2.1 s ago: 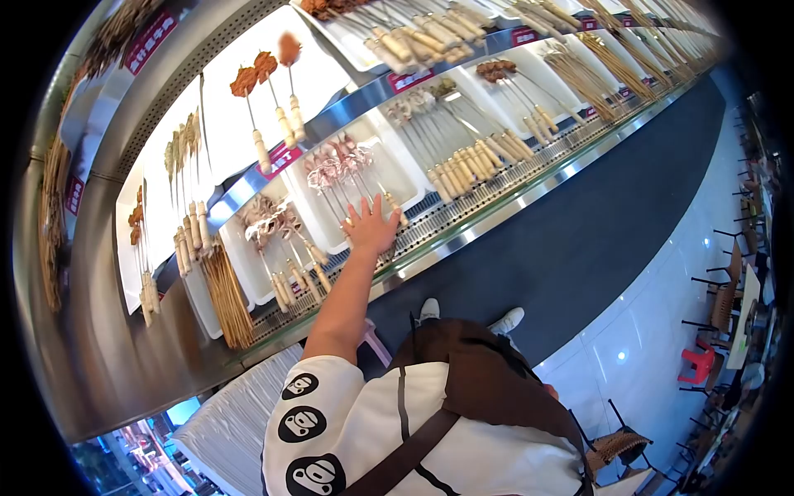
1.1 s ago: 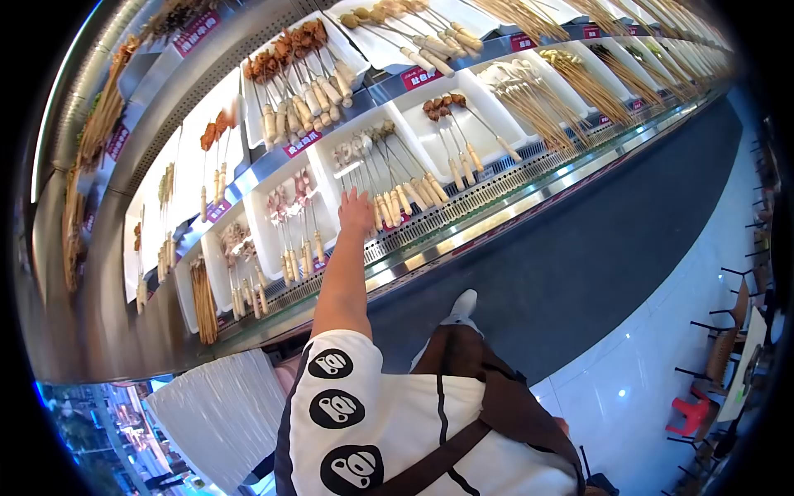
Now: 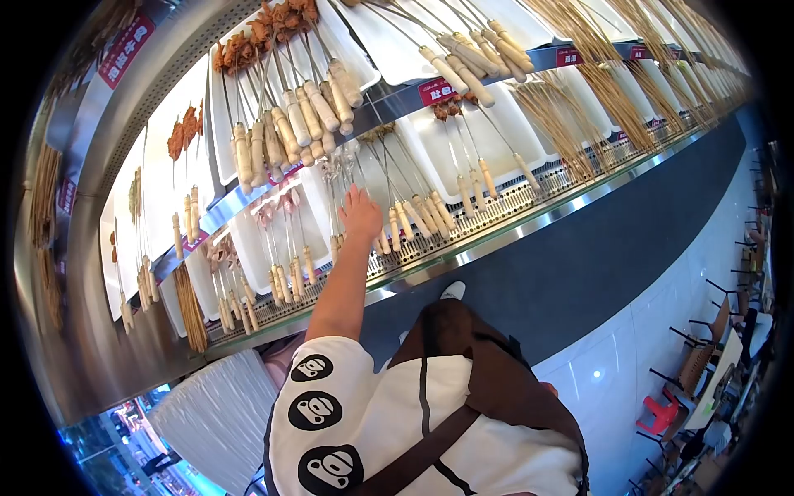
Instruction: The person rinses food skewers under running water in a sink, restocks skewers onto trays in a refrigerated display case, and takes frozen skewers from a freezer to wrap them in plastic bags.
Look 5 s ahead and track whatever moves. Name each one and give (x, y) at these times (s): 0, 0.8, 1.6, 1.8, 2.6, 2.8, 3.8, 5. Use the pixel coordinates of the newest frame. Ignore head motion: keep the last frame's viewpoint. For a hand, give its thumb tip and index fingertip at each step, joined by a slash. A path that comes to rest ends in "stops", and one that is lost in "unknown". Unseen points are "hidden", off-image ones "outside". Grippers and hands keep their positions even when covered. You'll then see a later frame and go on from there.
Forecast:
left hand: (376, 202)/(360, 189) (487, 211)/(479, 180) (655, 246)/(640, 250) (676, 218)/(665, 220) (728, 182)/(722, 181) (732, 168)/(727, 168) (746, 134)/(743, 132) unknown
right hand: (536, 385)/(537, 384) (573, 357)/(569, 357) (690, 284)/(680, 288) (714, 271)/(708, 269) (731, 249)/(730, 254) (746, 216)/(745, 219) (757, 180)/(755, 182) (753, 142)/(753, 145)

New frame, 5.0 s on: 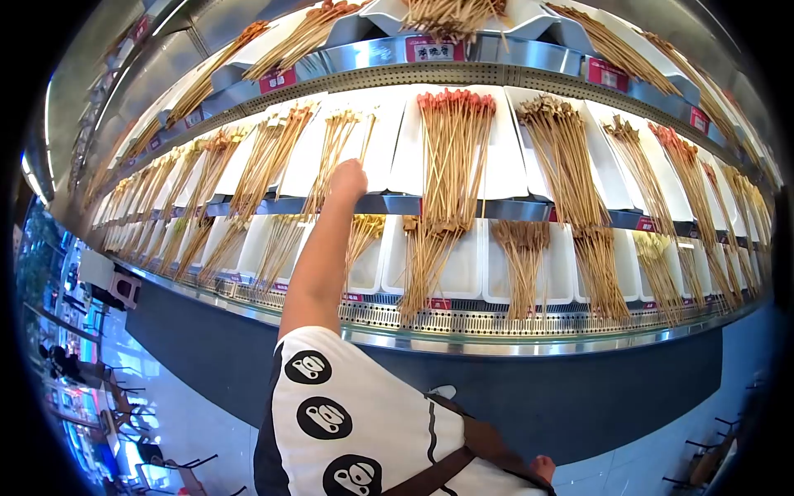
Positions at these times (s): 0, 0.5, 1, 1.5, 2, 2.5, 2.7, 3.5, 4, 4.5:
left hand: (363, 172)/(358, 171) (342, 171)/(323, 155) (453, 156)/(439, 128) (623, 395)/(631, 385) (660, 373)/(656, 365) (737, 370)/(736, 368) (737, 359)/(734, 358) unknown
right hand: (539, 456)/(534, 461) (533, 449)/(530, 451) (521, 482)/(516, 486) (602, 486)/(595, 490) (662, 455)/(663, 456) (706, 423)/(702, 428) (727, 409)/(725, 411) unknown

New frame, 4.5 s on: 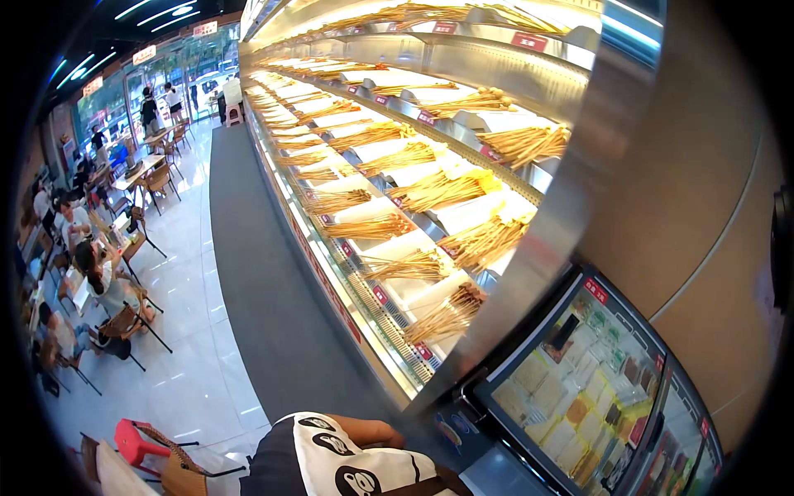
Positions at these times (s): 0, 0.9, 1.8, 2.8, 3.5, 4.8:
left hand: (400, 463)/(399, 462) outside unknown
right hand: (489, 444)/(482, 446) outside outside unknown

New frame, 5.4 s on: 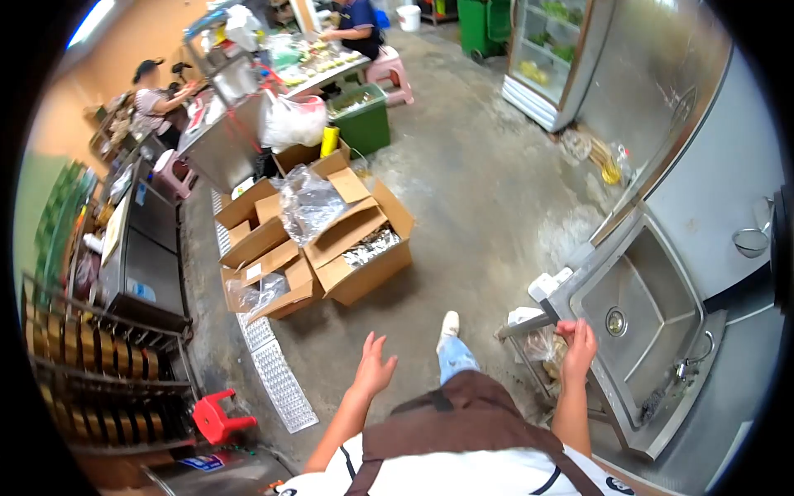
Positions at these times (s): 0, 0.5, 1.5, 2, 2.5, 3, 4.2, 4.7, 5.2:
left hand: (391, 357)/(380, 336) (383, 203)/(370, 196) (415, 51)/(410, 54) (423, 5)/(422, 8) (383, 20)/(382, 23) (358, 7)/(358, 9) (325, 1)/(325, 2) (329, 2)/(328, 4) outside
right hand: (580, 320)/(568, 324) (502, 118)/(500, 117) (479, 43)/(481, 46) (475, 45)/(477, 47) (430, 14)/(432, 15) (410, 13)/(411, 14) outside outside outside

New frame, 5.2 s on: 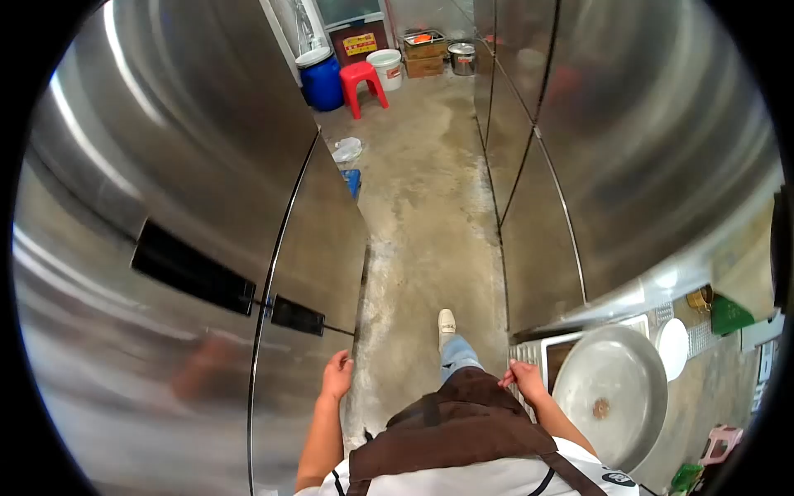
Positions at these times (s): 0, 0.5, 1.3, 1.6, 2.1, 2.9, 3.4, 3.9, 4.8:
stainless steel freezer door: (526, 56) (526, 56) (526, 56) (526, 56) (526, 56) (639, 104) (647, 17) stops
left hand: (351, 361)/(345, 352) (334, 277)/(330, 276) (367, 125)/(365, 129) (385, 87)/(383, 90) (380, 76)/(382, 77) (435, 95)/(444, 99) (471, 80)/(484, 84) (533, 38)/(546, 30) (643, 2)/outside
right hand: (510, 361)/(501, 373) (484, 140)/(487, 139) (497, 37)/(507, 33) (483, 24)/(485, 17) (514, 35)/(519, 24) (521, 86)/(531, 88) (484, 65)/(489, 73) (585, 13)/outside unknown

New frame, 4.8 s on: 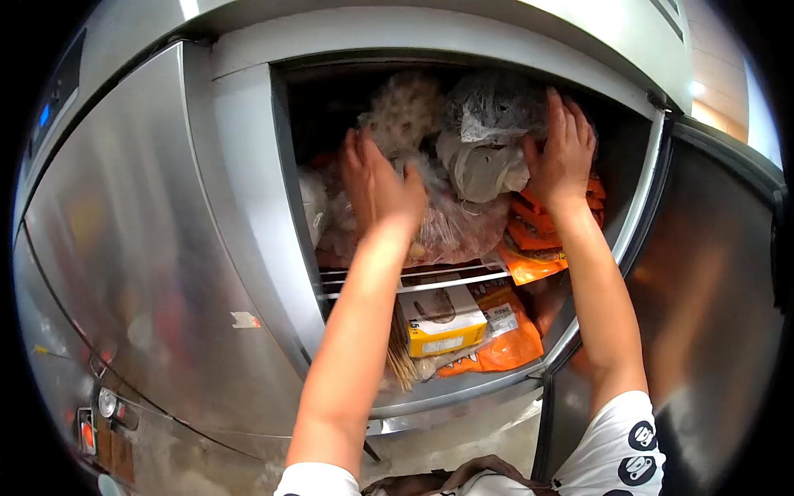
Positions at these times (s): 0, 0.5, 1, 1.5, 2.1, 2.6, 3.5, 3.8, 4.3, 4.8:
bagged bundle of white food skewers: (403, 112) (412, 105) (408, 104) (368, 116) (390, 144) (388, 247) (386, 259) (375, 265) (323, 305) (319, 394)
bagged bundle of dark gray food skewers: (496, 109) (496, 109) (496, 109) (496, 130) (491, 137) (467, 148) (484, 271) (474, 277) (473, 245) (456, 172)
left hand: (408, 163)/(369, 126) (420, 147)/(387, 89) (401, 133)/(377, 89) (352, 148)/(321, 119) (384, 196)/(350, 151) (401, 312)/(347, 283) (413, 303)/(355, 286) (406, 312)/(352, 296) (395, 371)/(353, 362) (346, 491)/(334, 462)
right hand: (534, 138)/(552, 91) (532, 141)/(556, 100) (533, 141)/(560, 100) (554, 143)/(565, 108) (551, 139)/(549, 96) (540, 139)/(532, 95) (535, 269)/(507, 190) (496, 268)/(494, 190) (508, 205)/(486, 186) (480, 132)/(464, 133)

